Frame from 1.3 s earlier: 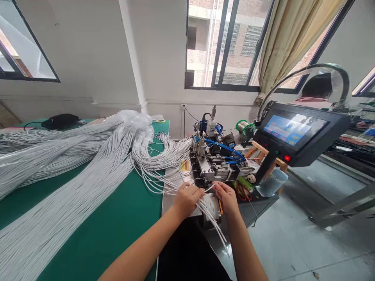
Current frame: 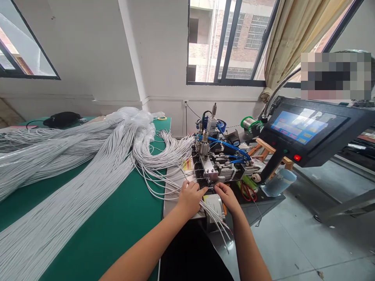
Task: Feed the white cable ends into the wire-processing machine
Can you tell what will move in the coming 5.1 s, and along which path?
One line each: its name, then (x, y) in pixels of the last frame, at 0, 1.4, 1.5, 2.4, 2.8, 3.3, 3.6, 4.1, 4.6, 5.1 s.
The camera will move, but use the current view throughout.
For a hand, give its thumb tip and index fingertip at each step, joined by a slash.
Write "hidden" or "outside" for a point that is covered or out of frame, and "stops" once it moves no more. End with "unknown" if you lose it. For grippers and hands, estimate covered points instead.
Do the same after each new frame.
left hand: (199, 197)/(208, 188) (199, 195)/(206, 187) (199, 193)/(204, 184) (205, 198)/(210, 192) (207, 195)/(210, 190) (203, 192)/(206, 192) (197, 196)/(209, 190) stops
right hand: (215, 187)/(217, 192) (224, 191)/(223, 197) (227, 195)/(226, 200) (219, 206)/(214, 201) (220, 190)/(219, 189) (217, 188)/(214, 188) (216, 188)/(215, 190) stops

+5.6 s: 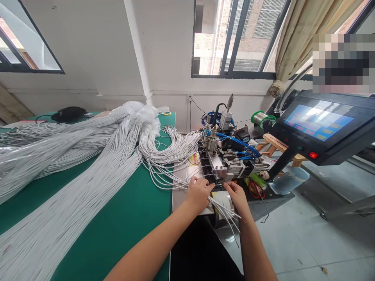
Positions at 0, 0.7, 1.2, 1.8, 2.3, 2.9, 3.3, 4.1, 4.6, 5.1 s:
bunch of loose white cable ends: (216, 205) (216, 205) (217, 207) (224, 222) (222, 209) (219, 210) stops
white cable: hidden hidden hidden (237, 204) (226, 191) (222, 187) (220, 185) stops
left hand: (207, 192)/(214, 185) (208, 192)/(212, 187) (210, 191)/(217, 188) (225, 210)/(229, 201) (214, 191)/(218, 189) (211, 192)/(217, 187) (207, 192)/(215, 186) stops
right hand: (223, 183)/(225, 189) (226, 214)/(222, 213) (228, 216)/(232, 223) (246, 204)/(244, 202) (237, 190)/(232, 189) (227, 183)/(223, 183) (228, 184)/(224, 181) (227, 185)/(222, 183) stops

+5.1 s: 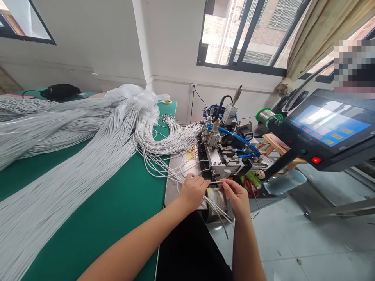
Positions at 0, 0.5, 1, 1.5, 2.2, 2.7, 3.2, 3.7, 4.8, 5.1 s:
left hand: (202, 189)/(209, 182) (201, 190)/(209, 182) (200, 192)/(209, 183) (201, 191)/(211, 183) (202, 190)/(212, 181) (202, 189)/(216, 181) (204, 189)/(217, 181) (203, 189)/(211, 181) (205, 189)/(213, 185) (202, 187)/(213, 182)
right hand: (223, 183)/(220, 181) (223, 182)/(220, 180) (224, 182)/(219, 180) (225, 182)/(222, 183) (221, 182)/(220, 185) (220, 179)/(222, 186) (220, 179)/(221, 185) (227, 185)/(227, 192) (227, 181)/(225, 186) (222, 181)/(222, 186)

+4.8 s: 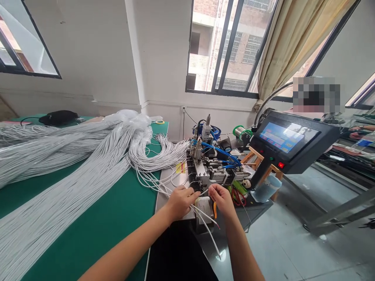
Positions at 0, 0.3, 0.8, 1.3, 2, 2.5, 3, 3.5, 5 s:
white cable: (204, 192) (203, 191) (203, 189) (202, 191) (196, 183) hidden hidden hidden hidden
right hand: (209, 187)/(209, 194) (207, 190)/(208, 194) (205, 188)/(208, 194) (210, 192)/(211, 200) (217, 202)/(215, 206) (215, 192)/(213, 191) (215, 194)/(212, 192) (215, 194)/(212, 194) (206, 189)/(207, 195)

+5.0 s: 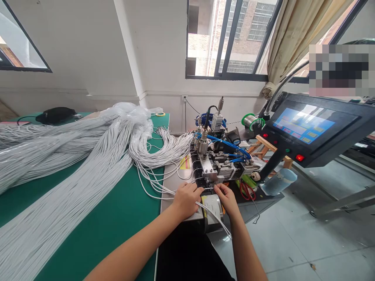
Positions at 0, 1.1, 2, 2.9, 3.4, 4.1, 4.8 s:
right hand: (214, 187)/(215, 193) (213, 185)/(216, 193) (283, 144)/(291, 138) (275, 138)/(281, 133) (223, 187)/(221, 186) (214, 185)/(216, 191) (213, 184)/(216, 191)

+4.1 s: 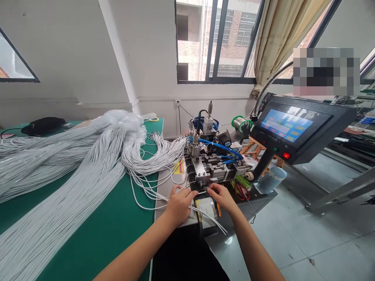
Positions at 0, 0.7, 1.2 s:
right hand: (208, 188)/(210, 194) (207, 187)/(210, 194) (204, 202)/(200, 195)

